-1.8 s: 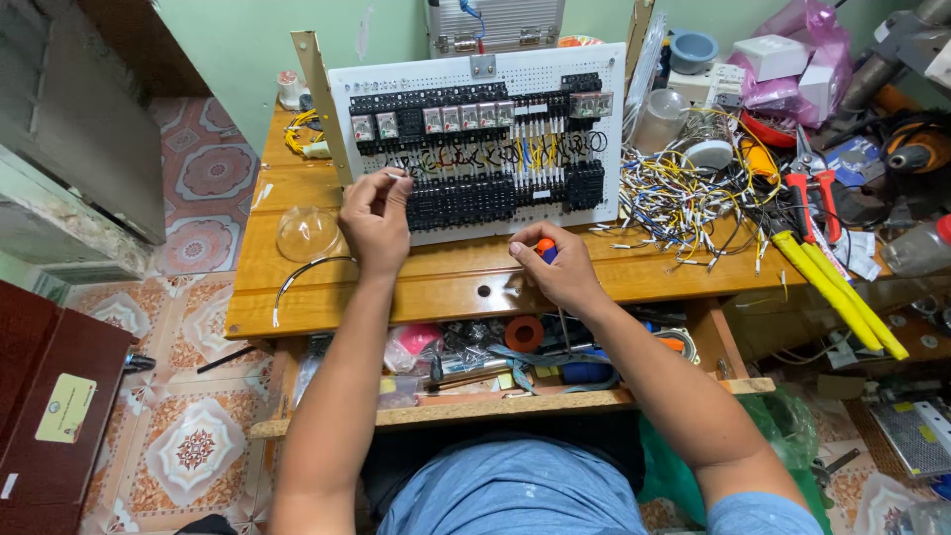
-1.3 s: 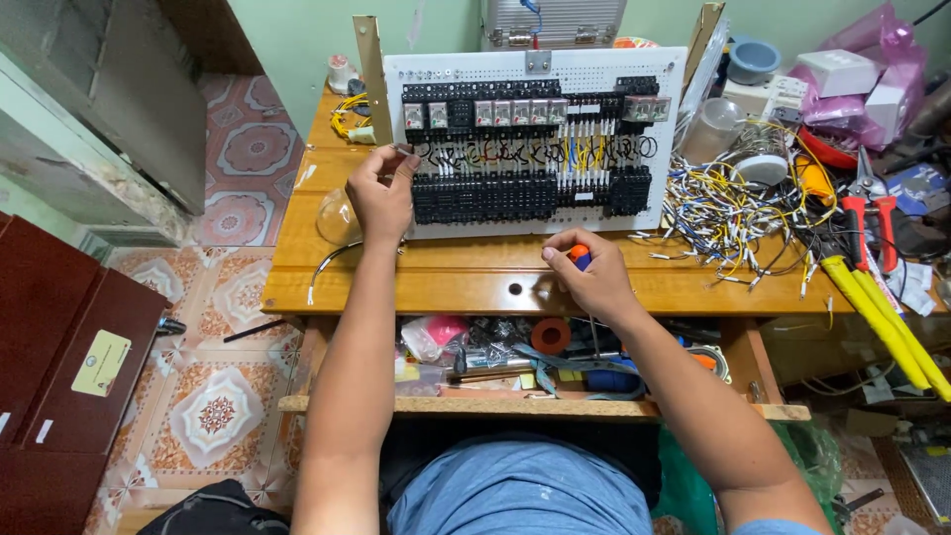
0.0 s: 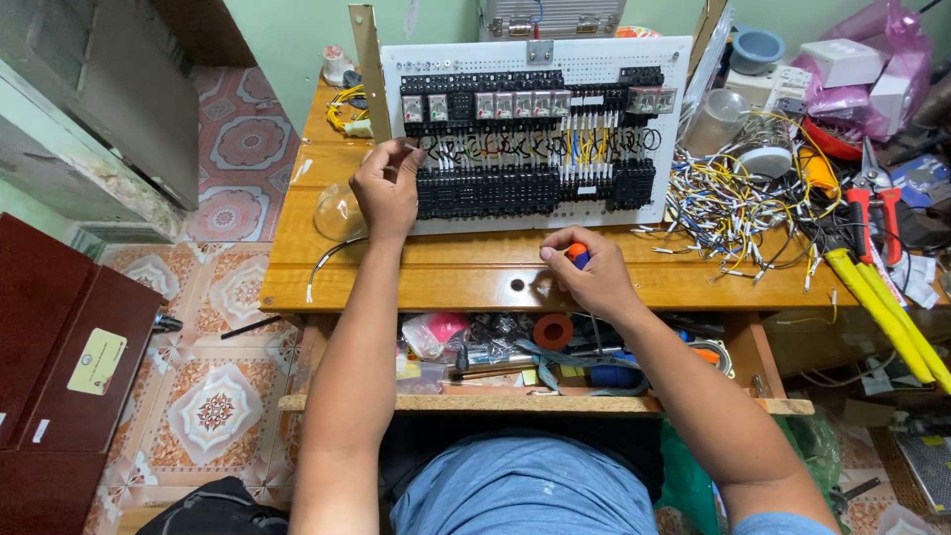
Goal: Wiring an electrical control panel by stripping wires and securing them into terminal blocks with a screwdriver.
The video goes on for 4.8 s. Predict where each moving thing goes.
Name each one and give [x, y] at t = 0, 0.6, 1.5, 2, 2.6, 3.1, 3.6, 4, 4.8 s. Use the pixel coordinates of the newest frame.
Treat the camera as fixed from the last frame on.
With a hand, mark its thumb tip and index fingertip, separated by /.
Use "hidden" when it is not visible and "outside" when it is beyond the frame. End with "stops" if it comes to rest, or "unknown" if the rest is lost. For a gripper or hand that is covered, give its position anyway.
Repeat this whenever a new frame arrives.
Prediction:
orange and blue screwdriver: [581, 265] [580, 264] [490, 192] [449, 193] [435, 182] [424, 173] hidden hidden [455, 232]
right hand: [542, 253]/[541, 246] [541, 253]/[539, 247] [468, 198]/[476, 187] [433, 190]/[435, 189] [406, 220]/[395, 212] [410, 215]/[401, 193] [403, 217]/[386, 200] [405, 213]/[385, 205] [441, 237]/[450, 221]

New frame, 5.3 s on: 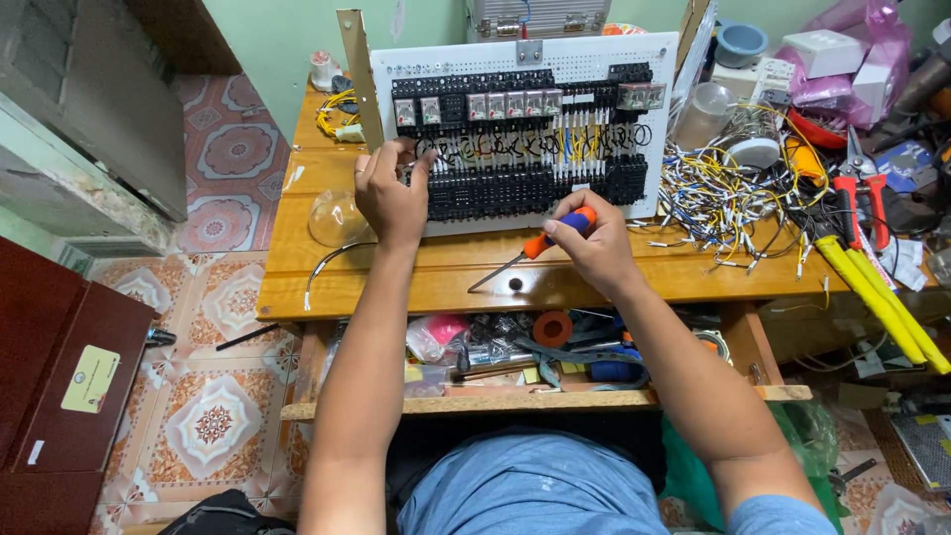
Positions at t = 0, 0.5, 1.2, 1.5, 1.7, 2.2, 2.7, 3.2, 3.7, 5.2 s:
left hand: [434, 146]/[413, 150] [408, 155]/[394, 141] [411, 159]/[400, 149] [413, 158]/[404, 147] [416, 158]/[395, 144] [405, 145]/[397, 140] [409, 148]/[405, 145] stops

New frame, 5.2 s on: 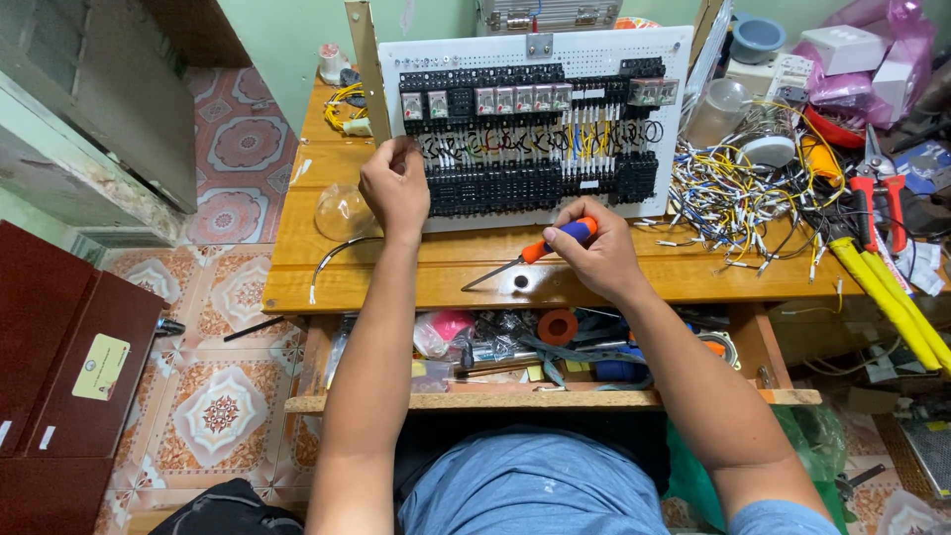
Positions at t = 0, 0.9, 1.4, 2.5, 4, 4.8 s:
orange and blue screwdriver: [535, 251] [527, 196] [457, 146] hidden hidden [617, 237]
left hand: [412, 150]/[416, 142] [414, 143]/[401, 133] [413, 142]/[402, 134] [422, 153]/[416, 163] [408, 165]/[402, 139] [417, 158]/[400, 138]
right hand: [548, 231]/[558, 226] [543, 196]/[554, 182] [448, 153]/[459, 129] [374, 142]/[367, 130] [385, 166]/[374, 154] [626, 191]/[621, 193]

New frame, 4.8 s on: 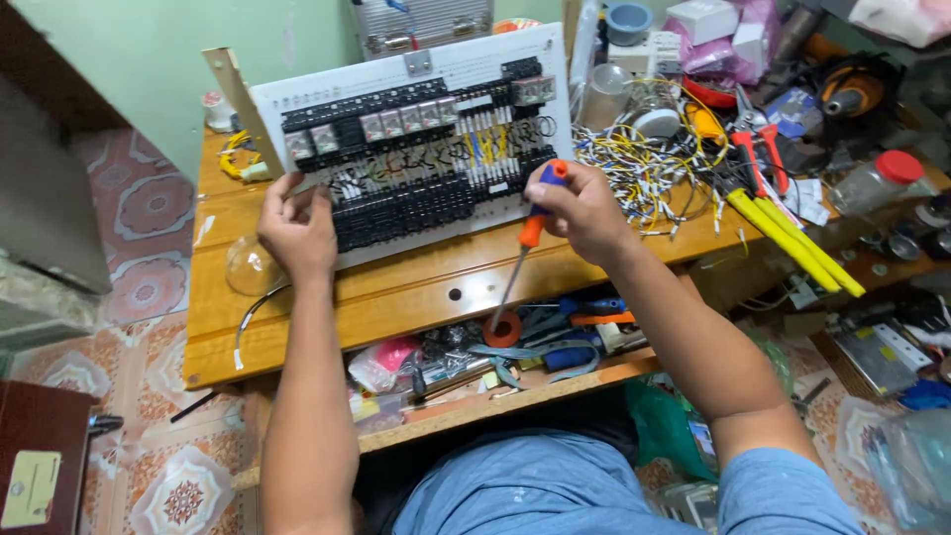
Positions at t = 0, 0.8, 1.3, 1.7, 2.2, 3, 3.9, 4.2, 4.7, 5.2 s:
orange and blue screwdriver: [532, 230] [672, 211] [698, 168] [655, 186] [663, 182] [694, 98] [520, 230] [520, 219] [507, 226] [504, 237]
short yellow jumper wire: hidden hidden hidden hidden hidden [649, 95] [456, 223] [449, 219] [455, 228] [462, 247]
left hand: [325, 191]/[302, 174] [322, 187]/[305, 179] [326, 185]/[307, 182] [320, 188]/[306, 189] [311, 194]/[302, 195] [307, 195]/[289, 180] [453, 242]/[462, 231] [450, 244]/[454, 225] [460, 247]/[460, 219] [464, 252]/[468, 241]
right hand: [529, 186]/[527, 188] [668, 224]/[641, 201] [682, 173]/[677, 161] [656, 200]/[636, 178] [642, 197]/[642, 183] [641, 114]/[648, 101] [483, 207]/[485, 207] [477, 209]/[482, 211] [472, 230]/[479, 243] [466, 234]/[475, 256]

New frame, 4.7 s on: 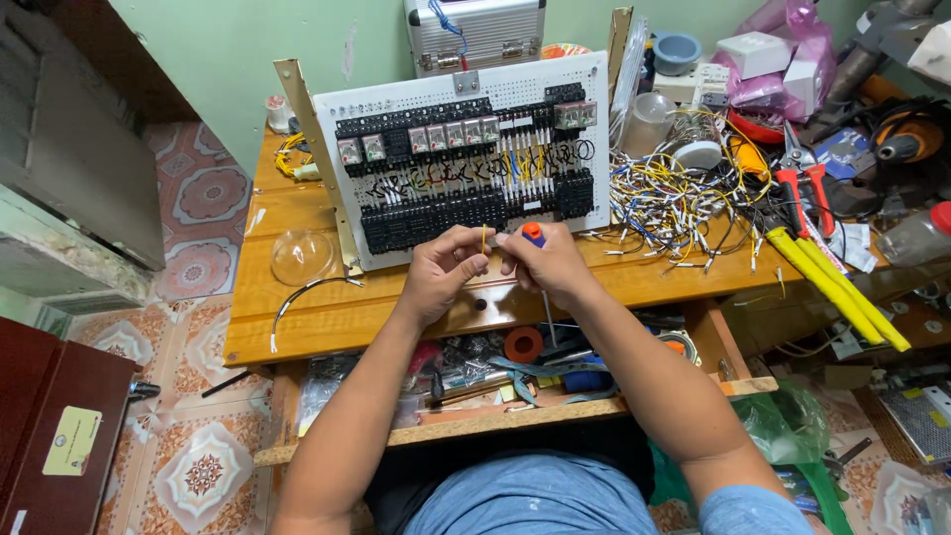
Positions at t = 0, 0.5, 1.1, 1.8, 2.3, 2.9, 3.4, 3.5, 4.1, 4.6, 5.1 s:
short yellow jumper wire: [486, 239] [491, 257] [491, 250] [493, 253] [485, 251] [500, 250] [503, 253] [503, 252] [497, 268] [498, 265] [494, 273]
left hand: [489, 257]/[492, 231] [492, 262]/[497, 253] [483, 250]/[491, 240] [484, 251]/[494, 240] [488, 257]/[482, 237] [476, 243]/[486, 266] [475, 253]/[482, 254] [474, 248]/[482, 249] [490, 255]/[497, 264] [493, 260]/[499, 262] [501, 274]/[505, 275]
right hand: [502, 242]/[508, 255] [496, 246]/[502, 267] [500, 225]/[503, 235] [504, 233]/[506, 243] [489, 243]/[492, 247] [499, 240]/[504, 245] [502, 232]/[513, 248] [505, 234]/[516, 250] [492, 249]/[500, 253] [496, 249]/[503, 257] [488, 257]/[495, 257]

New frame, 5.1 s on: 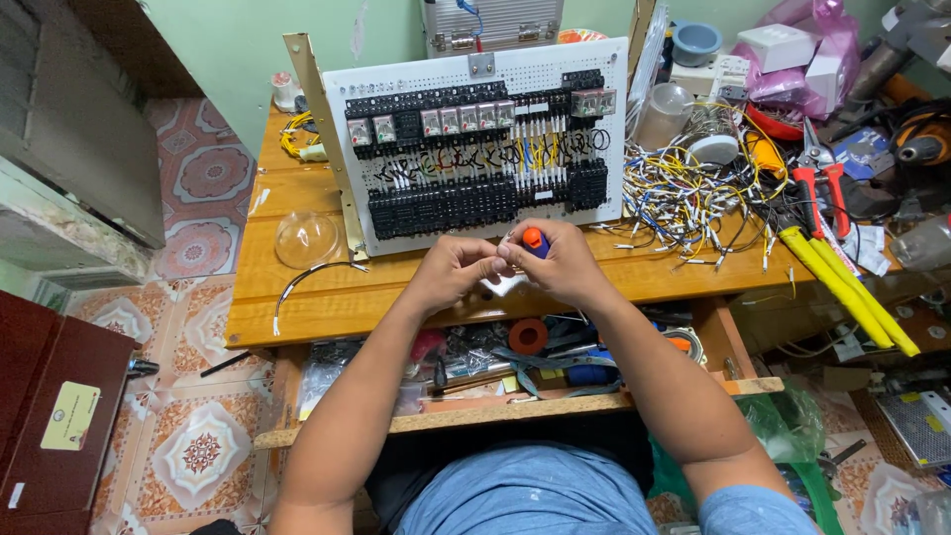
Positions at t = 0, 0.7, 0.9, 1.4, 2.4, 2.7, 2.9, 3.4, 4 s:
orange and blue screwdriver: [538, 248] [547, 242] [545, 244] [535, 252] [527, 258] [506, 267] [449, 247] [389, 223] hidden
short yellow jumper wire: [504, 263] [490, 223] [382, 181] [353, 172] [361, 174] [371, 170] stops
left hand: [511, 264]/[514, 265] [487, 232]/[484, 224] [400, 184]/[392, 186] [362, 174]/[356, 171] [369, 176]/[367, 175] stops
right hand: [499, 246]/[505, 246] [509, 233]/[509, 223] [505, 239]/[505, 230] [499, 246]/[499, 238] [492, 259]/[491, 248] [475, 268]/[472, 264] [434, 264]/[432, 239] [376, 237]/[374, 217] [348, 237]/[336, 227]

